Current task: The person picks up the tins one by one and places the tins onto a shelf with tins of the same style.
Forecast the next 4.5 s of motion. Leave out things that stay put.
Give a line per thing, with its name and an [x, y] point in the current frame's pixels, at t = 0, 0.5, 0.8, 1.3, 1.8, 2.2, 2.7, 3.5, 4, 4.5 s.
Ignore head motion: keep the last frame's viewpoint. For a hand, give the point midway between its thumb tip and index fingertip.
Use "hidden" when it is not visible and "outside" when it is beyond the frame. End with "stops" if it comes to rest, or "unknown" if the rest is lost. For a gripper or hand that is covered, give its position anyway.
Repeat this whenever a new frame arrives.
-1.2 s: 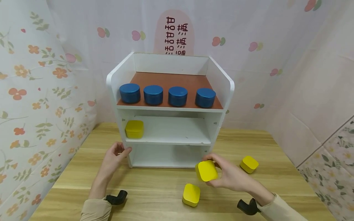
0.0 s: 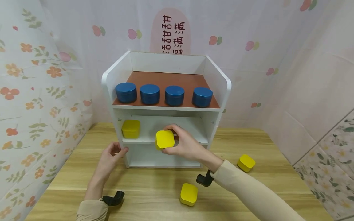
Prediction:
yellow square tin: [165, 140] [157, 132] [154, 130] stops
right hand: [164, 142] [156, 132] [153, 129] [152, 129] [152, 128] [153, 125] [167, 126] [182, 157] [191, 173] [196, 181]

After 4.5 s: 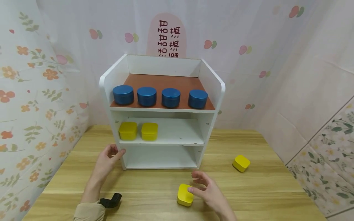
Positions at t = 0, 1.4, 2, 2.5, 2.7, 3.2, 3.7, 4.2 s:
yellow square tin: [185, 195] [188, 191] [190, 185] [193, 179] [190, 176] [187, 161] [182, 145] [175, 136]
right hand: [192, 182] [188, 192] [191, 186] [194, 181] [191, 177] [187, 162] [183, 145] [177, 136]

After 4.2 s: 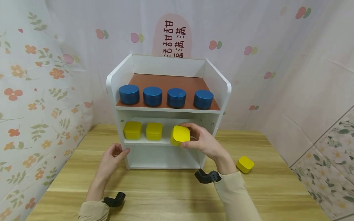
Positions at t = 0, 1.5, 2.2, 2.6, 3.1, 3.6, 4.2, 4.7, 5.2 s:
right hand: [182, 136] [176, 131] [175, 125] [186, 129] [216, 145] [235, 147] [252, 154] [251, 160] [248, 162]

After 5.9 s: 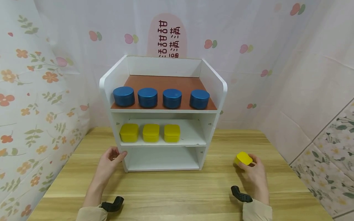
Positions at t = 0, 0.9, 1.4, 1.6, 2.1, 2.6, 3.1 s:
yellow square tin: [243, 160] [247, 142] [221, 139] [218, 142] [195, 145] [190, 140] [190, 136]
right hand: [247, 159] [251, 143] [226, 141] [221, 143] [198, 146] [194, 140] [197, 136]

